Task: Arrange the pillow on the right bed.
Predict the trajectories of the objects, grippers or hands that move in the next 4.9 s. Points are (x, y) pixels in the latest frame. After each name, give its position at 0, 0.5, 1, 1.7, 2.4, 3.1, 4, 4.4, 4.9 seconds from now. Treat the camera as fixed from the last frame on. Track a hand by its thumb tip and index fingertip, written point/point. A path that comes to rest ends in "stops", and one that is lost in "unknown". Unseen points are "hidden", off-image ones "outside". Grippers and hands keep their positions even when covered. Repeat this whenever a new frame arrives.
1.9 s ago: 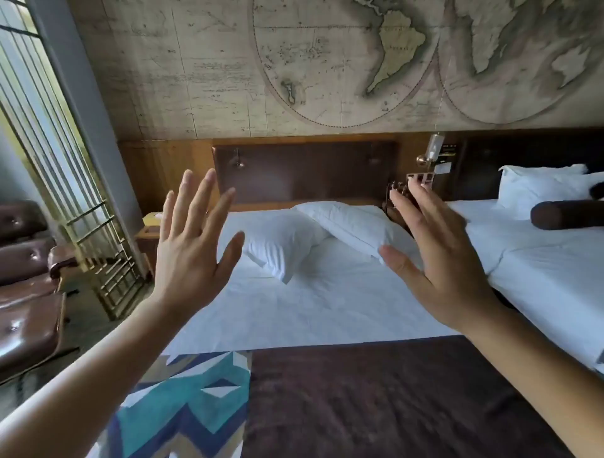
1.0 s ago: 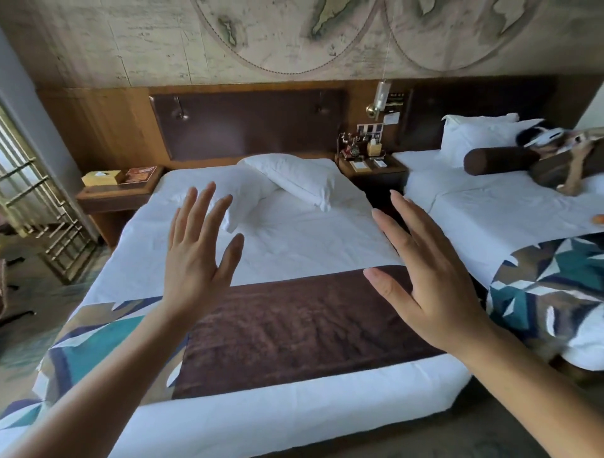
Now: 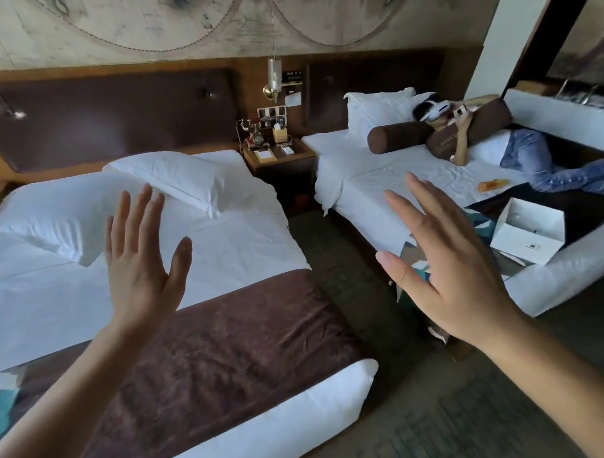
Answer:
left hand: (183, 233)/(157, 194) (282, 167)/(273, 145) (339, 132)/(327, 109) (325, 111)/(312, 97) (305, 77)/(291, 67) (267, 78)/(251, 64) (212, 87)/(199, 80) (205, 109)/(193, 105) (202, 145)/(191, 147)
right hand: (382, 251)/(389, 193) (395, 177)/(395, 145) (419, 134)/(413, 108) (389, 105)/(383, 85) (345, 82)/(340, 67) (299, 75)/(292, 61) (226, 75)/(216, 66) (210, 92)/(202, 86) (221, 130)/(216, 126)

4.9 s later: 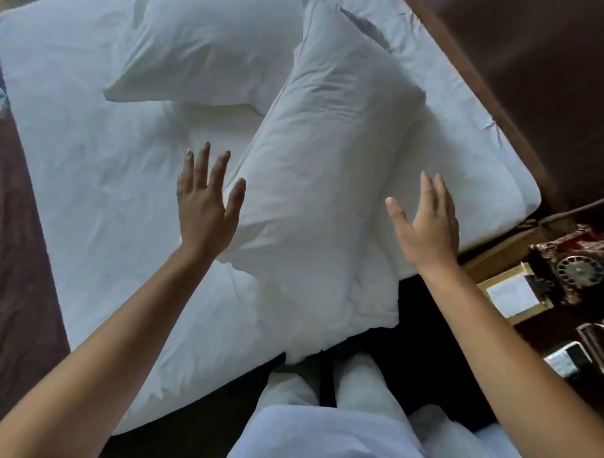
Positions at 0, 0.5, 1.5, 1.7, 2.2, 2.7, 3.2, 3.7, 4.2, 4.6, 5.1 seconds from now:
white pillow: (321, 161) (308, 188) (340, 171) (355, 167) (398, 185) (406, 184) (427, 175) (416, 174) (415, 170) (451, 160) (492, 172)
left hand: (238, 179)/(221, 152) (245, 196)/(229, 181) (295, 217)/(287, 190) (320, 242)/(320, 205) (359, 287)/(372, 264) (447, 178)/(397, 159) (442, 194)/(414, 166) (453, 150)/(400, 118) (424, 139)/(400, 149) (447, 103)/(426, 124) (488, 128)/(478, 150)
right hand: (392, 200)/(428, 173) (326, 234)/(359, 217) (326, 177)/(362, 159) (316, 174)/(355, 152) (386, 216)/(417, 192) (392, 248)/(426, 219) (430, 262)/(451, 244) (392, 250)/(426, 231) (418, 239)/(422, 241) (525, 201)/(544, 211) (586, 230)/outside

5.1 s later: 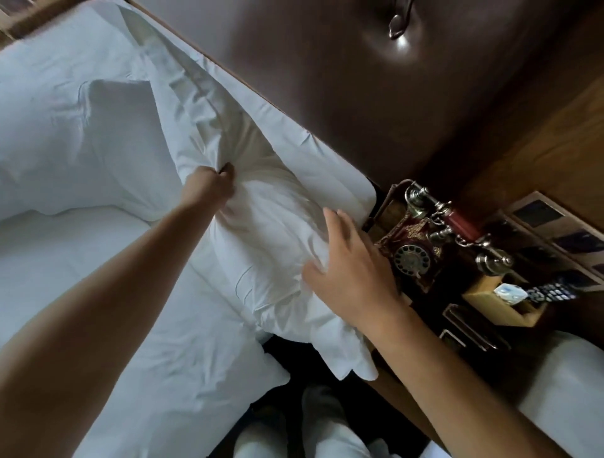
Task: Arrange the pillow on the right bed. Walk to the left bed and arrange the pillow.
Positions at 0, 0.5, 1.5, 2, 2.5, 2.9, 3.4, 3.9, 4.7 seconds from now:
white pillow: (255, 208) (272, 207) (305, 178) (314, 167) (319, 160) (325, 161) (321, 147) (303, 182) (303, 182)
left hand: (227, 167)/(226, 193) (261, 146)/(212, 151) (267, 101)/(249, 101) (291, 102)/(277, 116) (296, 93)/(279, 113) (305, 94)/(278, 127) (316, 85)/(297, 78) outside unknown
right hand: (306, 261)/(328, 208) (314, 291)/(340, 231) (387, 177)/(378, 158) (412, 186)/(413, 158) (416, 173)/(418, 151) (425, 174)/(438, 163) (436, 176)/(447, 149) (554, 68)/(538, 3) unknown

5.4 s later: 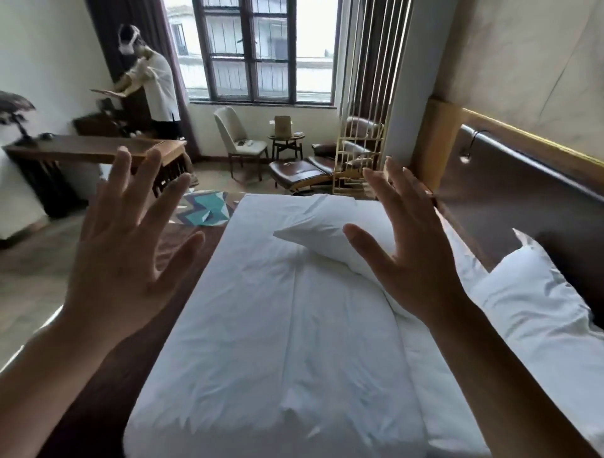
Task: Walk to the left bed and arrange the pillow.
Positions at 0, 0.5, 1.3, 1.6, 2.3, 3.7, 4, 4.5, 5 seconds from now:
left hand: (194, 230)/(176, 172) outside outside outside outside outside outside outside outside
right hand: (349, 223)/(367, 171) (163, 200)/(172, 159) outside outside outside outside outside outside (6, 77)/(18, 67)

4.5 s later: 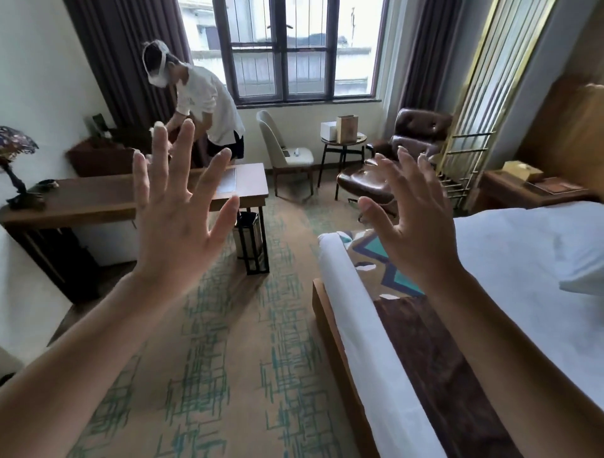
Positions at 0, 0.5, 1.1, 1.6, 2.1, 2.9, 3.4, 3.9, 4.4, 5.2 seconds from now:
left hand: (231, 192)/(221, 146) (203, 108)/(196, 78) (258, 97)/(253, 76) (286, 92)/(284, 76) (296, 77)/(298, 64) (345, 70)/(348, 58) (373, 72)/(378, 61) (387, 68)/(394, 60) (422, 72)/(431, 63) (501, 69)/(514, 60)
right hand: (367, 198)/(383, 157) (308, 116)/(329, 90) (324, 106)/(338, 89) (328, 94)/(341, 82) (324, 80)/(337, 71) (368, 73)/(381, 65) (390, 75)/(403, 68) (400, 70)/(414, 62) (434, 75)/(448, 65) (500, 75)/(517, 67)

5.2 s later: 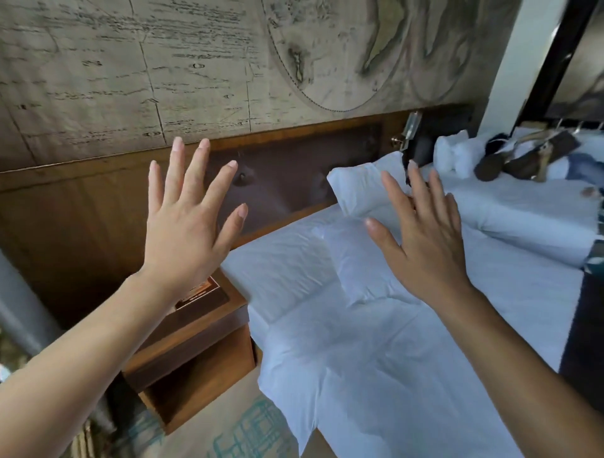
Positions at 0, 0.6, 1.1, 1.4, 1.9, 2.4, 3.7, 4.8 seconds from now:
white pillow: (363, 260) (363, 260) (363, 260) (363, 260) (363, 260) (363, 260) (374, 253) (350, 233)
left hand: (240, 203)/(227, 161) (271, 162)/(268, 136) (306, 145)/(303, 124) (321, 143)/(322, 128) (341, 164)/(343, 154) (378, 209)/(377, 200) (377, 277)/(374, 265) (367, 230)/(356, 226)
right hand: (374, 217)/(391, 173) (362, 184)/(387, 158) (373, 163)/(393, 147) (378, 163)/(400, 150) (386, 190)/(411, 186) (423, 253)/(445, 256) (426, 272)/(429, 282) (357, 241)/(359, 239)

